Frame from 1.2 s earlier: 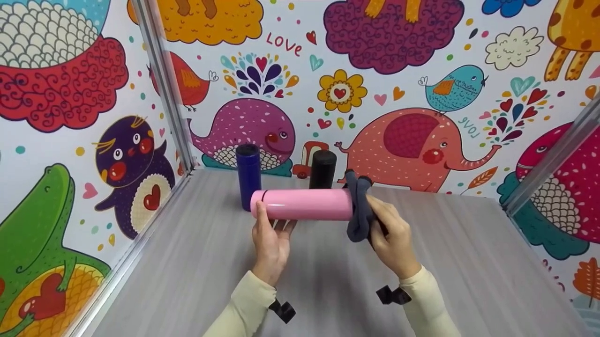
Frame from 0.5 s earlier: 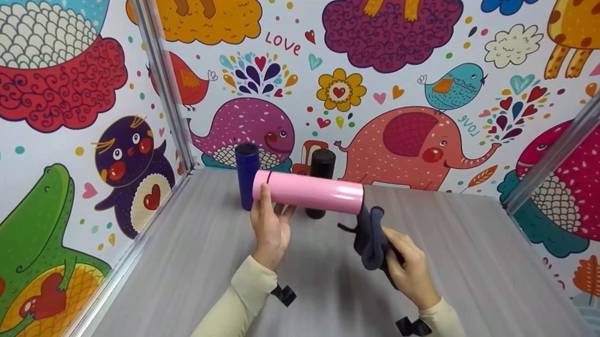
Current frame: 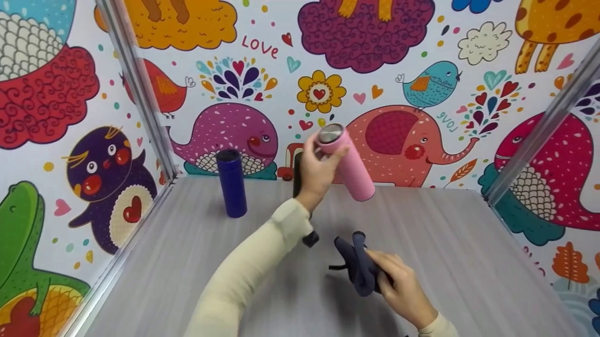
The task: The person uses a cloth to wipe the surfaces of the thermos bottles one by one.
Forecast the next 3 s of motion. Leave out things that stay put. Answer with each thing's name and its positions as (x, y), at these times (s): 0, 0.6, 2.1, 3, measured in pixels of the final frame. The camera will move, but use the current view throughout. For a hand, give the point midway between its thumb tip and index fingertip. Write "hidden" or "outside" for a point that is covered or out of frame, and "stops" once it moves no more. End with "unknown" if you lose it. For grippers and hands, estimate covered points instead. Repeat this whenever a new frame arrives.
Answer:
pink thermos bottle: (348, 164) (375, 184) (378, 193) (378, 193)
dark gray cloth: (359, 263) (366, 273) (371, 252) (357, 243)
left hand: (334, 142) (380, 162) (315, 227) (296, 255)
right hand: (370, 264) (379, 273) (386, 250) (364, 242)

